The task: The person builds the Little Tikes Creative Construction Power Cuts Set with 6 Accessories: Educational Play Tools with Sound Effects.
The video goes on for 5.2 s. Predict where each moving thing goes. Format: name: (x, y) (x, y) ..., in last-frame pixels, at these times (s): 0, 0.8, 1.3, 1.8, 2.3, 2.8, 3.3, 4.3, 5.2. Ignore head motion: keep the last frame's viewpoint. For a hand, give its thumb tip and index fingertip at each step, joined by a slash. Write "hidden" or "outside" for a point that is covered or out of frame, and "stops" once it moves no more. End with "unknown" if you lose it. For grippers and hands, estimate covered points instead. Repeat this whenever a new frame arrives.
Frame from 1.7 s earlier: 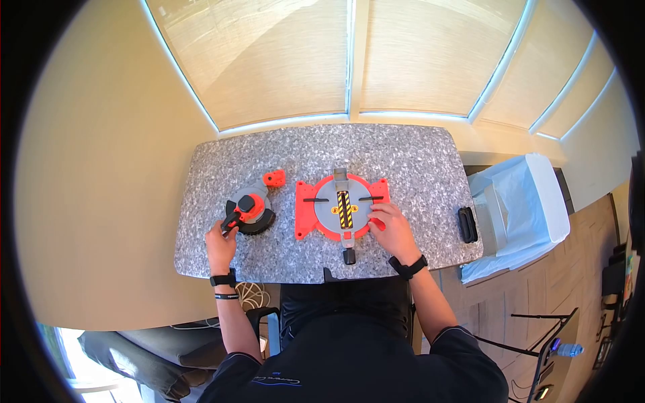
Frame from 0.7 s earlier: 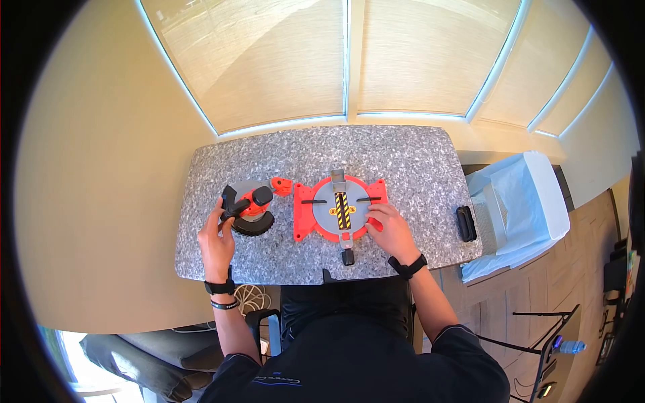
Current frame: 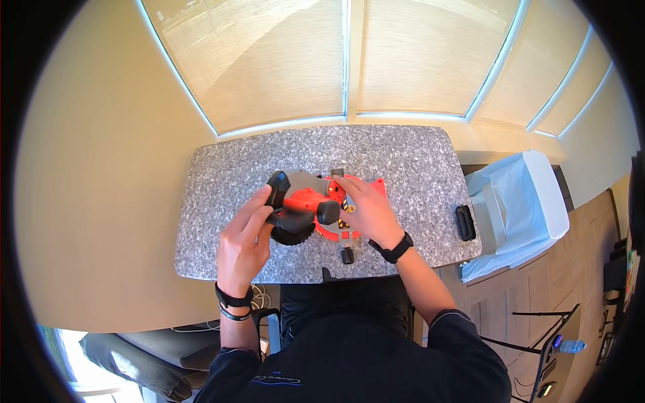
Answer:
red and black toy miter saw head: (300, 205) (343, 177) (353, 156) (357, 156) (351, 172) (351, 176) (352, 180) stops
left hand: (263, 221)/(267, 207) (315, 200)/(308, 159) (319, 222)/(311, 190) (317, 226)/(311, 194) (316, 227)/(311, 193) (315, 228)/(310, 195) (315, 226)/(311, 194) (311, 226)/(311, 194) (309, 224)/(311, 195)
right hand: (338, 205)/(337, 178) (350, 181)/(345, 170) (342, 164)/(335, 157) (339, 167)/(331, 158) (336, 174)/(330, 162) (335, 172)/(330, 165) (334, 174)/(330, 166) (337, 176)/(332, 167) (385, 188)/(377, 155)

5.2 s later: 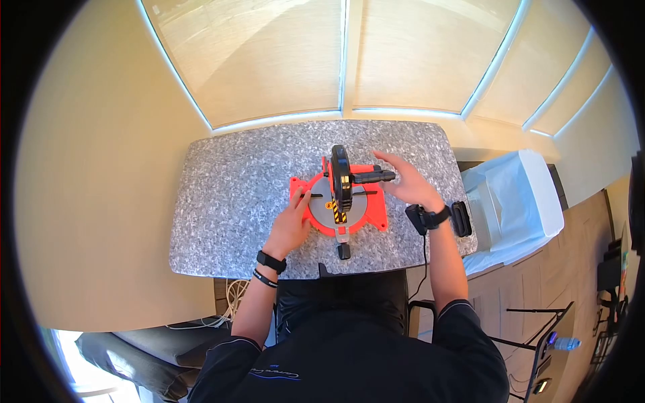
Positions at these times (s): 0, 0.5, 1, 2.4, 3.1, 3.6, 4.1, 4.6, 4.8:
red and black toy miter saw head: (348, 177) (349, 181) (348, 194) (348, 198) (347, 181) (346, 178) (347, 185) (347, 195) (347, 199)
right hand: (383, 183)/(375, 150) (378, 187)/(377, 175) (376, 222)/(374, 211) (374, 231)/(372, 219) (378, 192)/(376, 177) (377, 182)/(374, 168) (378, 200)/(375, 187) (377, 225)/(371, 214) (374, 231)/(369, 220)

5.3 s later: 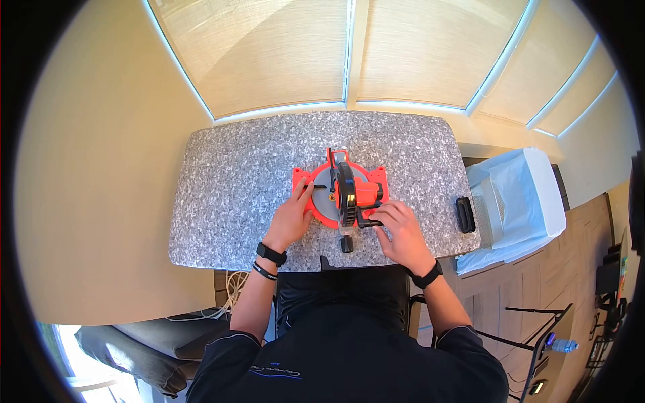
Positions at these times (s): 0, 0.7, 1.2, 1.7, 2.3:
red and black toy miter saw head: (352, 192) (352, 191) (352, 185) (351, 168) (353, 171)
right hand: (378, 227)/(374, 216) (378, 225)/(375, 214) (380, 211)/(376, 197) (382, 175)/(382, 156) (408, 187)/(412, 165)

